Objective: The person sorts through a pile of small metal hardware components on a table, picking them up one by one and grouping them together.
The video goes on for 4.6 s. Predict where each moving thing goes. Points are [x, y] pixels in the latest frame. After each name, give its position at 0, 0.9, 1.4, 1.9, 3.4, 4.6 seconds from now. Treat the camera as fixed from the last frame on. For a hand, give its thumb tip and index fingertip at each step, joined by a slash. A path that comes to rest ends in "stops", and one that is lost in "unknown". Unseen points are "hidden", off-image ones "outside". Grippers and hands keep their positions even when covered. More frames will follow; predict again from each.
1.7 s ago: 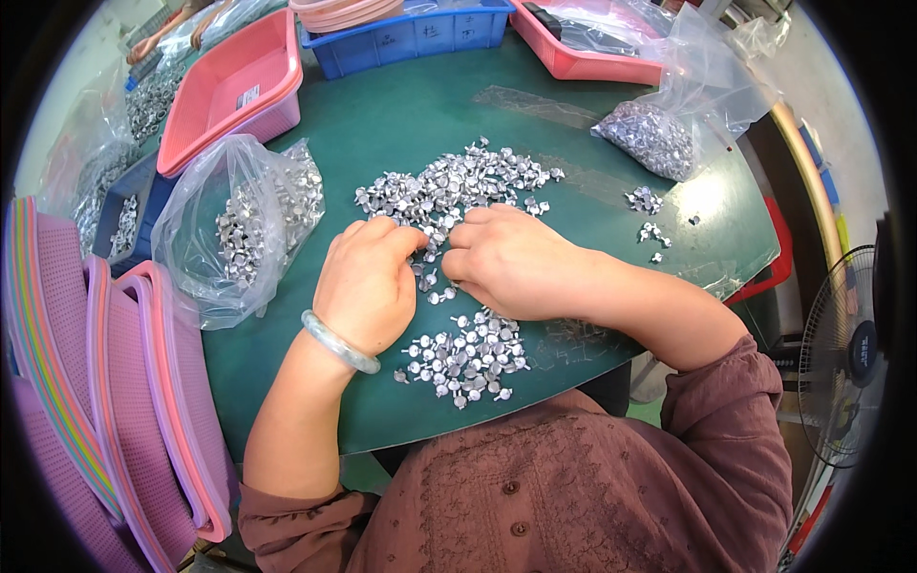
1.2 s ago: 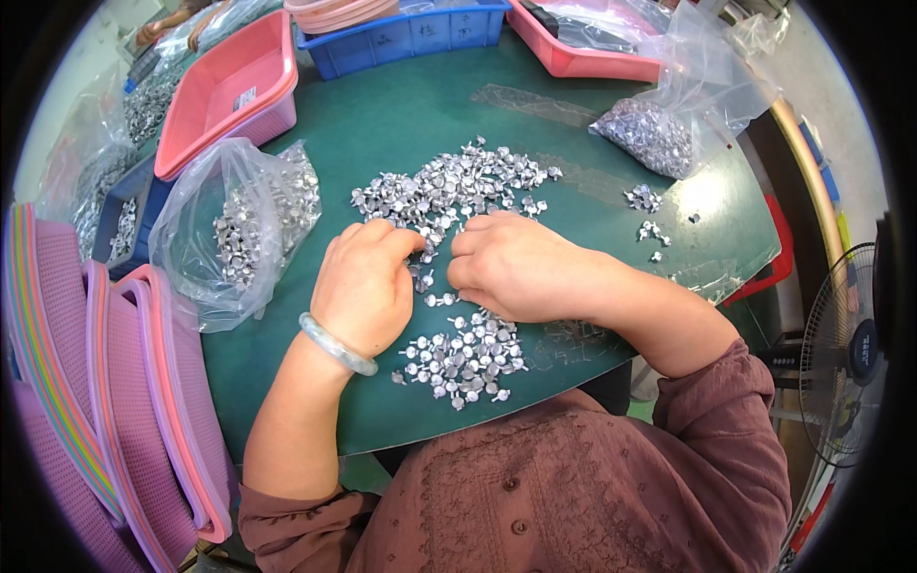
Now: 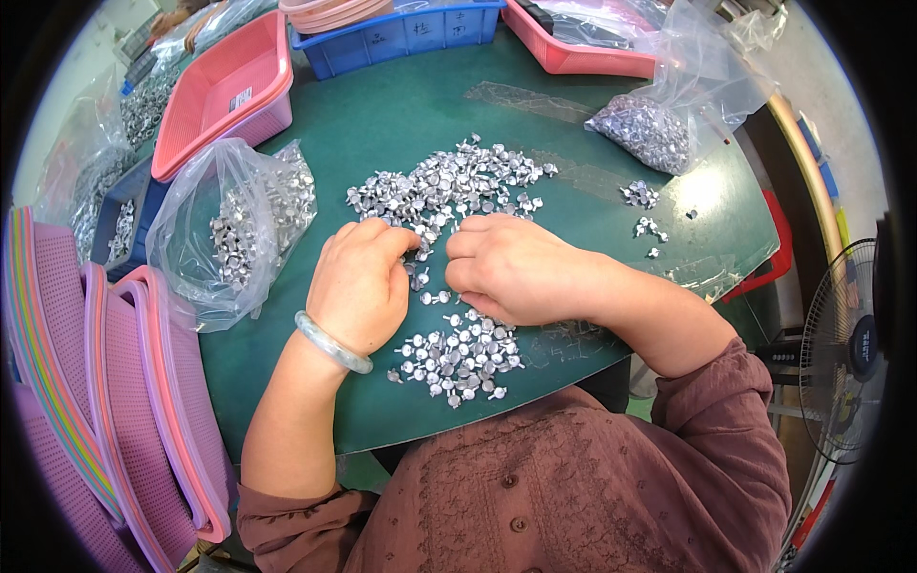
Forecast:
right hand: [470, 301]/[473, 294] [476, 303]/[477, 296] [462, 300]/[465, 291] [461, 296]/[466, 290] [463, 288]/[442, 284] [449, 283]/[444, 282]

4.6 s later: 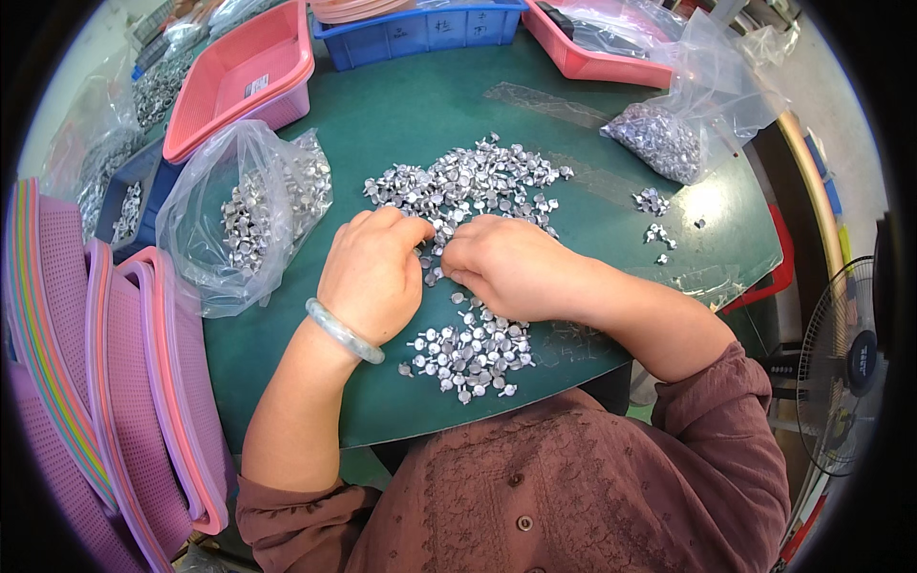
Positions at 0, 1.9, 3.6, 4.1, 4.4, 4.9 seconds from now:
right hand: [463, 280]/[458, 278] [473, 251]/[465, 250] [460, 282]/[460, 276] [459, 289]/[468, 288] [453, 305]/[458, 296] [455, 278]/[457, 279]

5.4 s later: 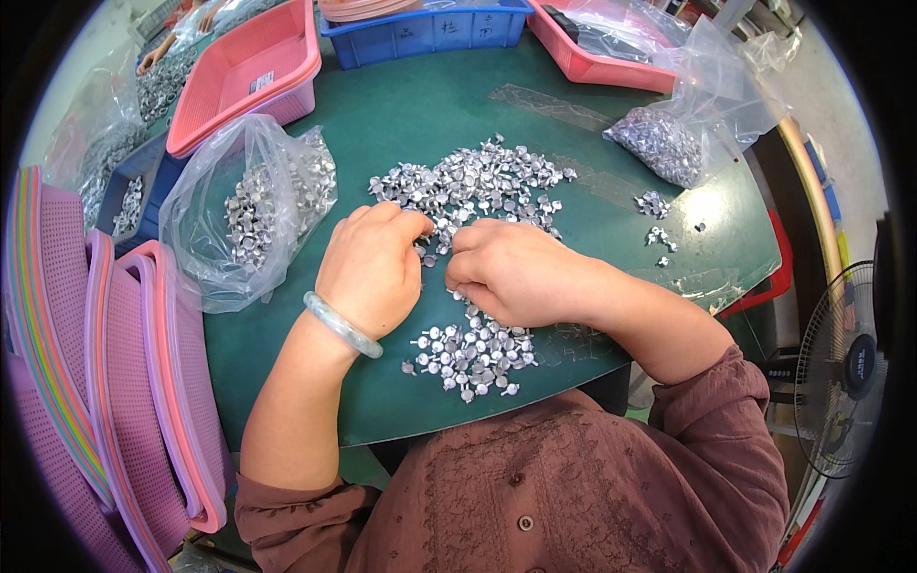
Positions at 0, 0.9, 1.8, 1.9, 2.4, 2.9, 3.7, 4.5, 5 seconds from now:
left hand: [398, 241]/[423, 229] [387, 234]/[411, 221] [386, 228]/[406, 216] [385, 229]/[405, 216] [385, 229]/[403, 219] [387, 243]/[401, 236] [400, 250]/[407, 238] [403, 256]/[414, 236] [413, 279]/[414, 268]
right hand: [469, 288]/[466, 290] [466, 270]/[451, 266] [449, 289]/[450, 285] [450, 283]/[450, 280] [458, 301]/[441, 300] [454, 268]/[443, 267] [463, 299]/[472, 292] [479, 280]/[469, 278] [474, 272]/[461, 267]

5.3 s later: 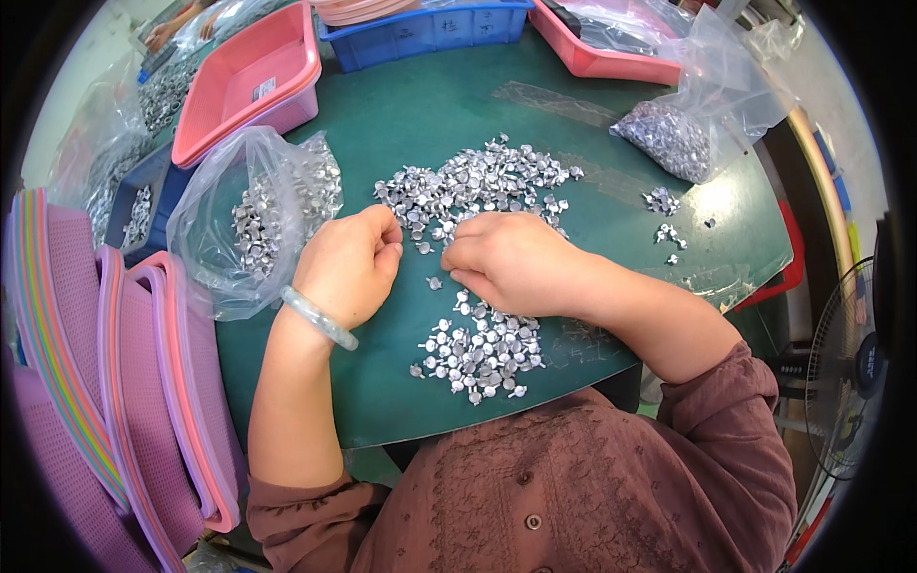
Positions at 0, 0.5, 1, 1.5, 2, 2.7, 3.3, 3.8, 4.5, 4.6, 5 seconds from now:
bunch of small silver metal parts: [481, 348] [481, 348] [481, 348] [481, 348] [481, 348] [474, 361] [507, 348] [484, 379] [476, 390] [477, 388] [469, 390]
right hand: [460, 277]/[455, 269] [452, 285]/[447, 284] [449, 295]/[449, 291] [478, 284]/[464, 281] [479, 299]/[450, 297] [426, 360]/[407, 345] [467, 424]/[458, 419] [461, 361]/[445, 312] [465, 360]/[450, 315] [469, 356]/[458, 306] [476, 377]/[463, 331]

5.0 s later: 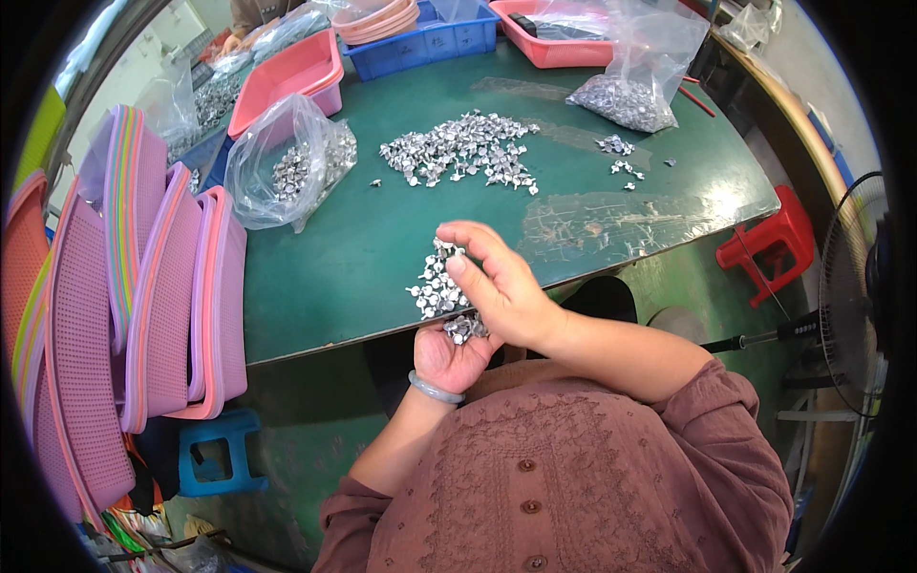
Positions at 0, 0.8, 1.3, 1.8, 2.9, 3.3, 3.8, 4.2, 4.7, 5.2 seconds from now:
bunch of small silver metal parts: [446, 289] [450, 317] [453, 334] [431, 333] hidden hidden hidden hidden hidden hidden
open clear plastic bag of metal parts: [289, 163] [289, 163] [289, 163] [289, 163] [289, 163] [307, 159] [292, 145] [274, 147] [279, 151] [306, 149]
left hand: [437, 291]/[467, 265] [435, 303]/[453, 279] [438, 301]/[460, 280] [435, 320]/[461, 308] [248, 136]/[265, 121] [275, 114]/[276, 120] [278, 185]/[263, 163] [239, 168]/[236, 171] [242, 157]/[244, 145] [338, 210]/[344, 146]
right hand: [448, 266]/[439, 233] [440, 337]/[435, 326] [429, 303]/[423, 295] [452, 370]/[445, 359] [259, 165]/[251, 148] [580, 206]/[575, 183] [622, 197]/[627, 184] [619, 186]/[626, 184] [631, 194]/[637, 192] [619, 191]/[630, 196]

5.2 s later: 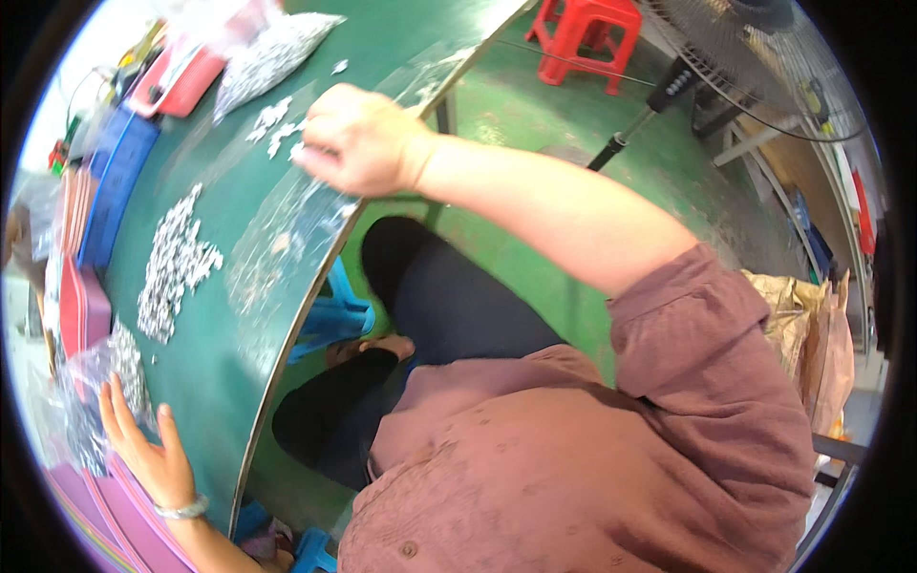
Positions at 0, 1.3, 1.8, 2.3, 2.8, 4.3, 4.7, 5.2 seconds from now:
right hand: [302, 159]/[322, 148] [318, 152]/[328, 138] [318, 152]/[327, 138] [317, 152]/[327, 137] [322, 144]/[334, 130] [355, 130]/[354, 123] [346, 132]/[344, 128] [229, 233]/[201, 219]

